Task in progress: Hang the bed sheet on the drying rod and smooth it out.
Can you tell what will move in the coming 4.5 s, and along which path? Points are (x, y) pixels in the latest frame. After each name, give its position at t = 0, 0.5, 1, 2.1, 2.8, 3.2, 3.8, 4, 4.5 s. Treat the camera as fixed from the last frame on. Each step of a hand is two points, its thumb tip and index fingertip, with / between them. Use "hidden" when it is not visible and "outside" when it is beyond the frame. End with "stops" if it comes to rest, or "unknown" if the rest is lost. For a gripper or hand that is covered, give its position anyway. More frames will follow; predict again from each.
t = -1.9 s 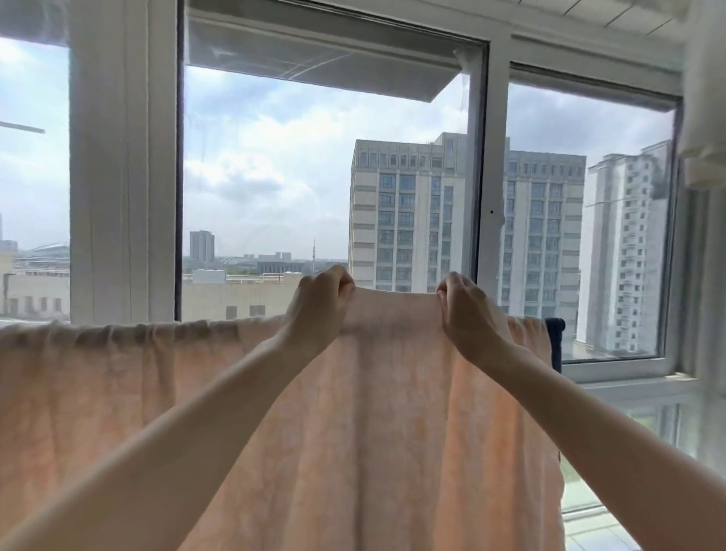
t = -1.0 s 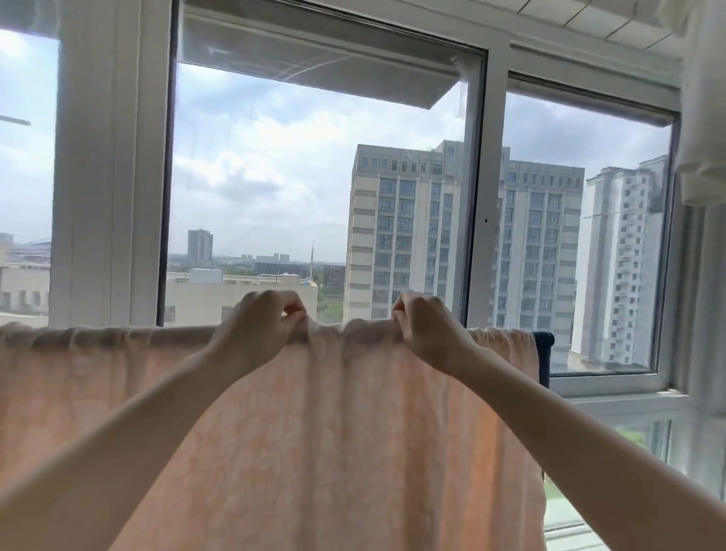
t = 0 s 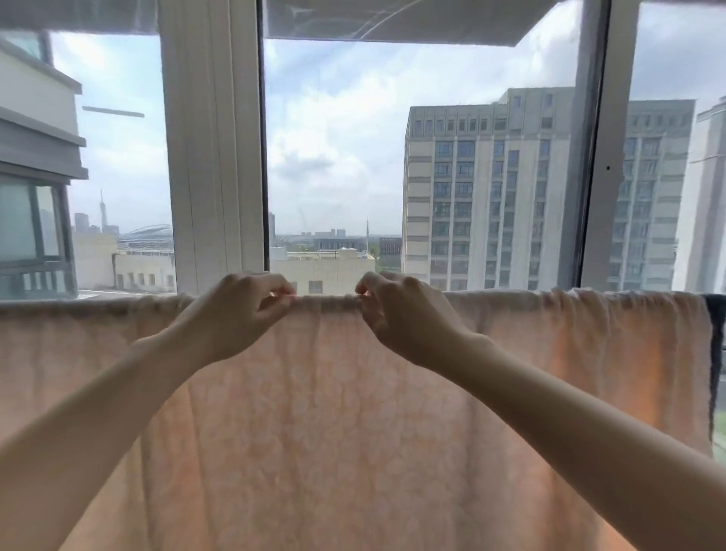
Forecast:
peach patterned bed sheet: (306, 426) (247, 433) (263, 419) (126, 441) (132, 430) (124, 436) (105, 447) (85, 452) outside
left hand: (292, 296)/(295, 295) (254, 283)/(262, 289) (291, 293)/(288, 300) (85, 311)/(96, 302) (152, 279)/(148, 288) (77, 296)/(77, 302) (23, 294)/(40, 301) outside/(5, 299) outside
right hand: (358, 297)/(360, 292) (363, 286)/(363, 294) (401, 302)/(405, 291) (189, 302)/(197, 300) (281, 272)/(286, 277) (288, 289)/(293, 305) (183, 295)/(195, 301) (122, 300)/(144, 301) outside

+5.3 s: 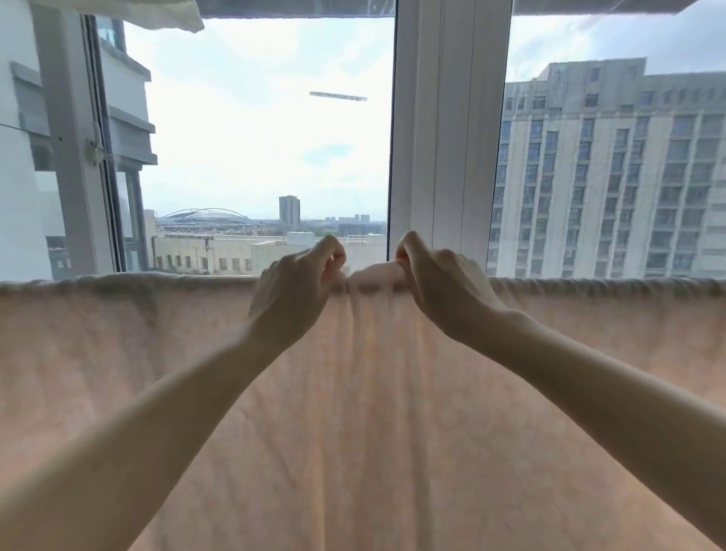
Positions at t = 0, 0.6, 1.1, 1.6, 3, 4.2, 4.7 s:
peach patterned bed sheet: (408, 420) (383, 419) (348, 405) (262, 409) (131, 398) (56, 397) (46, 398)
left hand: (341, 256)/(338, 259) (249, 278)/(246, 276) (269, 265)/(273, 266) (142, 271)/(157, 267) outside outside outside
right hand: (406, 258)/(405, 263) (332, 283)/(337, 262) (310, 270)/(319, 268) (199, 283)/(210, 270) (42, 271)/(62, 276) outside/(9, 285) outside

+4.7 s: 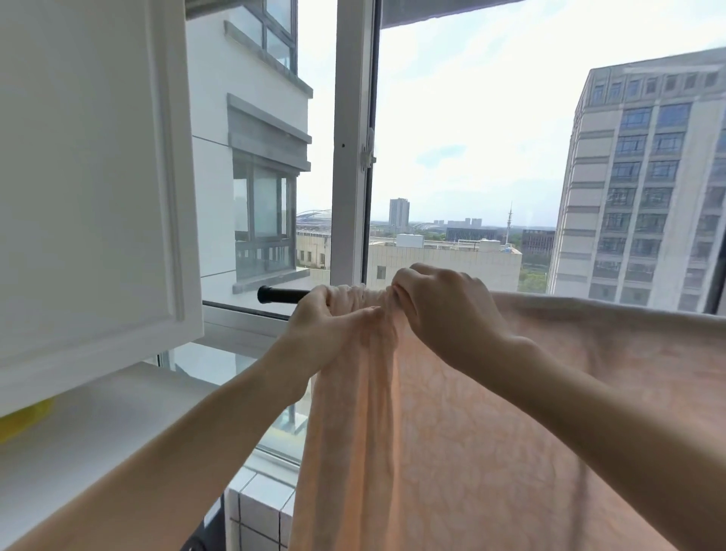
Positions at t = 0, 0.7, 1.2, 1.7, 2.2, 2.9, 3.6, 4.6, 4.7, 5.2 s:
peach patterned bed sheet: (488, 437) (434, 420) (384, 429) (372, 428) (391, 424) (377, 417) (410, 433) (438, 448) (435, 451) (427, 452)
left hand: (381, 307)/(355, 304) (225, 272)/(203, 277) (156, 374)/(148, 385) (215, 339)/(223, 336) (242, 296)/(248, 303) (226, 289)/(225, 294) (311, 293)/(318, 289) (259, 294)/(267, 316) (247, 292)/(253, 312) (300, 301)/(311, 281)
right hand: (399, 281)/(400, 294) (376, 285)/(371, 296) (317, 277)/(317, 288) (311, 281)/(311, 291) (321, 286)/(320, 293) (338, 275)/(333, 288) (326, 282)/(341, 298) (392, 285)/(394, 287) (389, 281)/(391, 283) (382, 283)/(386, 286)

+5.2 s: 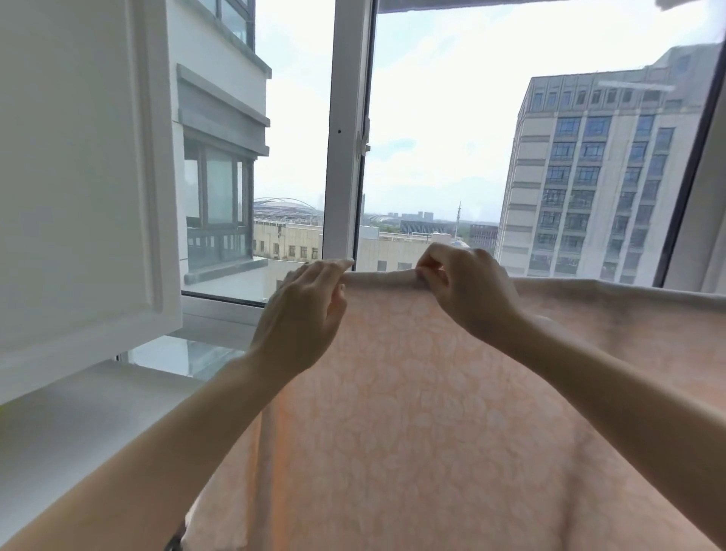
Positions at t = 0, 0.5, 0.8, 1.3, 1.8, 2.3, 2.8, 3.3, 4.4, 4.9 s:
peach patterned bed sheet: (471, 420) (496, 415) (507, 415) (515, 412) (491, 411) (455, 400) (493, 407) (533, 418) (595, 431) (602, 431)
left hand: (337, 285)/(345, 266) (391, 300)/(386, 277) (421, 310)/(415, 276) (394, 273)/(384, 281) (295, 286)/(296, 295) (236, 279)/(238, 284) (356, 292)/(348, 276) (443, 301)/(423, 279) (516, 317)/(497, 278) (510, 314)/(487, 282)
right hand: (418, 267)/(420, 270) (450, 271)/(448, 276) (501, 276)/(496, 281) (501, 263)/(502, 267) (477, 255)/(476, 261) (449, 248)/(445, 252) (454, 264)/(457, 268) (514, 276)/(510, 276) (591, 279)/(592, 276) (623, 279)/(623, 280)

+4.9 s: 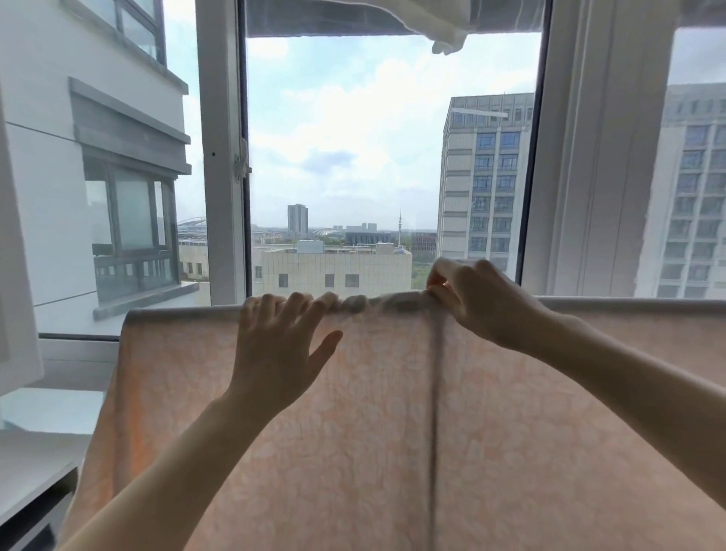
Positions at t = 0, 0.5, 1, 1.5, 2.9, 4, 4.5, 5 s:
peach patterned bed sheet: (414, 432) (442, 419) (466, 416) (496, 431) (522, 422) (588, 432) (611, 434) (615, 429)
left hand: (336, 331)/(322, 301) (422, 328)/(396, 295) (448, 339)/(420, 295) (456, 338)/(428, 291) (510, 329)/(499, 298) (544, 338)/(513, 296) (604, 342)/(563, 302) (591, 337)/(555, 295)
right hand: (428, 289)/(430, 290) (463, 286)/(462, 288) (481, 288)/(474, 294) (524, 290)/(516, 285) (528, 281)/(537, 299) (610, 286)/(605, 286) (621, 289)/(613, 289) (668, 306)/(658, 299)

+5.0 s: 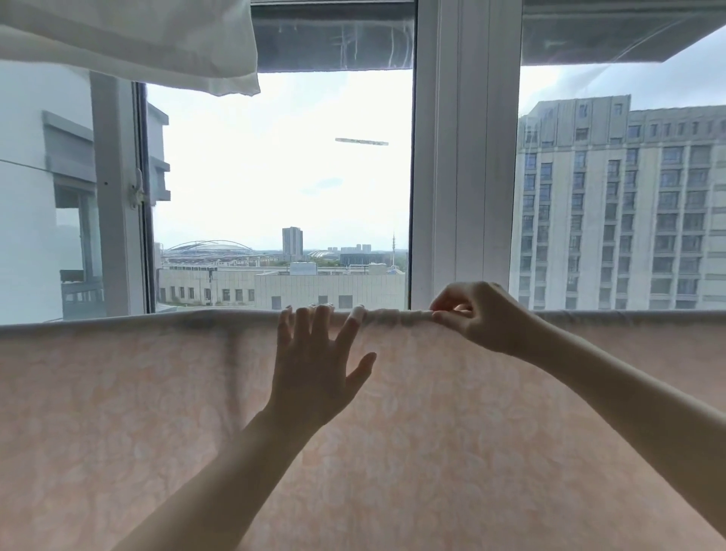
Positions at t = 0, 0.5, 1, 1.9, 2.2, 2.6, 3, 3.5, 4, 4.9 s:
peach patterned bed sheet: (374, 437) (382, 434) (419, 436) (437, 437) (451, 433) (459, 425) (503, 441) (537, 434) (532, 427) (554, 439)
left hand: (368, 349)/(346, 311) (372, 345)/(350, 308) (441, 349)/(417, 313) (456, 350)/(436, 309) (467, 351)/(443, 310) (463, 347)/(440, 308) (503, 352)/(482, 310) (517, 346)/(493, 312) (511, 344)/(491, 306) (565, 352)/(544, 311)
right hand: (433, 318)/(429, 312) (446, 293)/(449, 291) (456, 304)/(457, 303) (472, 297)/(478, 311) (497, 316)/(495, 300) (515, 316)/(516, 313) (544, 318)/(549, 317) (572, 324)/(566, 314) (571, 316)/(562, 307) (595, 302)/(594, 306)

